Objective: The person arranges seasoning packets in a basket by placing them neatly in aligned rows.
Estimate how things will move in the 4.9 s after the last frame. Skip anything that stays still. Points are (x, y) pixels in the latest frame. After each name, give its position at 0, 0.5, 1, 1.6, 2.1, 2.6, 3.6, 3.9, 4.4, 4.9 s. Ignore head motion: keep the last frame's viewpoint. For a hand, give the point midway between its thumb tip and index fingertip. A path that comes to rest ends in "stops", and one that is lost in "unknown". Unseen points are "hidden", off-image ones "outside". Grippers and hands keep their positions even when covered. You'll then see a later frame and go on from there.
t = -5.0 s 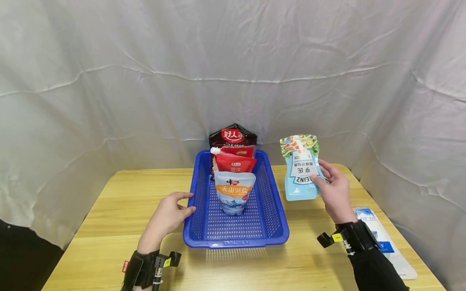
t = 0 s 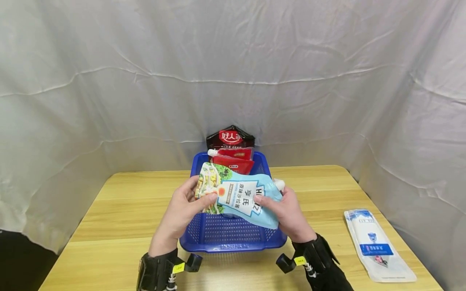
light blue Heinz salad dressing pouch: (237, 194) (237, 198) (236, 190) (240, 183) (243, 185) (248, 187) (248, 193) (245, 184) (245, 179) (243, 183)
left hand: (216, 186) (218, 188) (212, 182) (218, 180) (223, 183) (221, 185) (230, 196) (229, 190) stops
right hand: (258, 193) (257, 194) (264, 183) (257, 183) (258, 183) (264, 182) (259, 186) (258, 185) (251, 188) (250, 192)

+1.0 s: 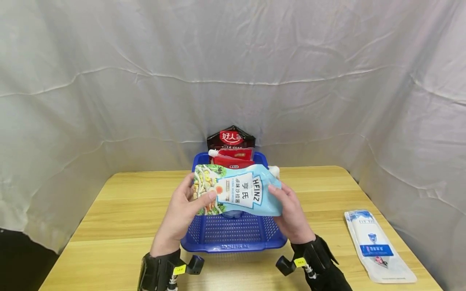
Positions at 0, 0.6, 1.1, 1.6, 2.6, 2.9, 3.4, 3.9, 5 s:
light blue Heinz salad dressing pouch: (237, 190) (241, 183) (244, 185) (249, 187) (249, 193) (246, 184) (246, 179) (244, 184) (232, 198)
left hand: (213, 182) (219, 180) (224, 183) (222, 185) (231, 196) (230, 190) (229, 191) (231, 192) (224, 191)
right hand: (265, 183) (258, 183) (259, 183) (264, 182) (260, 186) (258, 185) (251, 188) (250, 192) (244, 199)

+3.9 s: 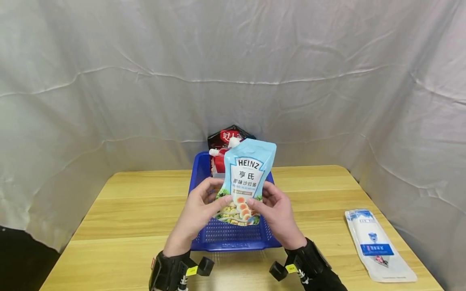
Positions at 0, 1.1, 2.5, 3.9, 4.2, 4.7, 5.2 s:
light blue Heinz salad dressing pouch: (245, 183) (232, 197) (231, 209) (232, 206) stops
left hand: (231, 191) (224, 190) (214, 196) (193, 202) stops
right hand: (251, 191) (244, 198) (247, 191) (236, 187) (251, 180) (309, 175) (352, 194)

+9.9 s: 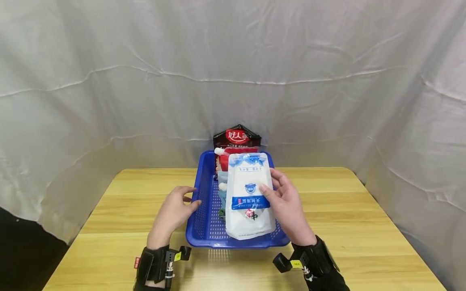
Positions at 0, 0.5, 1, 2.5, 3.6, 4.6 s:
white salt pouch with blue band: (250, 196) (248, 202) (244, 212) (231, 209) (240, 218) (238, 202)
left hand: (198, 195) (200, 178) (214, 183) (208, 184) (217, 196) (211, 193)
right hand: (265, 177) (261, 181) (251, 189) (247, 194) (252, 203) (261, 184)

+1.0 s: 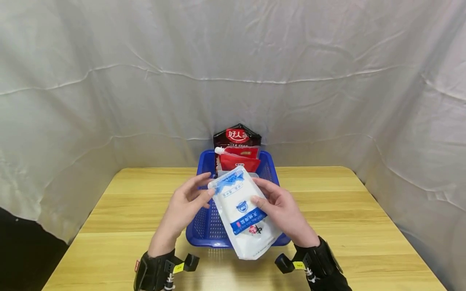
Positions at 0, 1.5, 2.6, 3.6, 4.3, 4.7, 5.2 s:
white salt pouch with blue band: (245, 212) (231, 208) (240, 217) (239, 201) (239, 193) (243, 200) (243, 205)
left hand: (214, 183) (209, 184) (217, 195) (212, 192) (213, 192) (223, 201) (227, 209)
right hand: (252, 188) (248, 193) (253, 203) (262, 184) (258, 190) (261, 194) (258, 198)

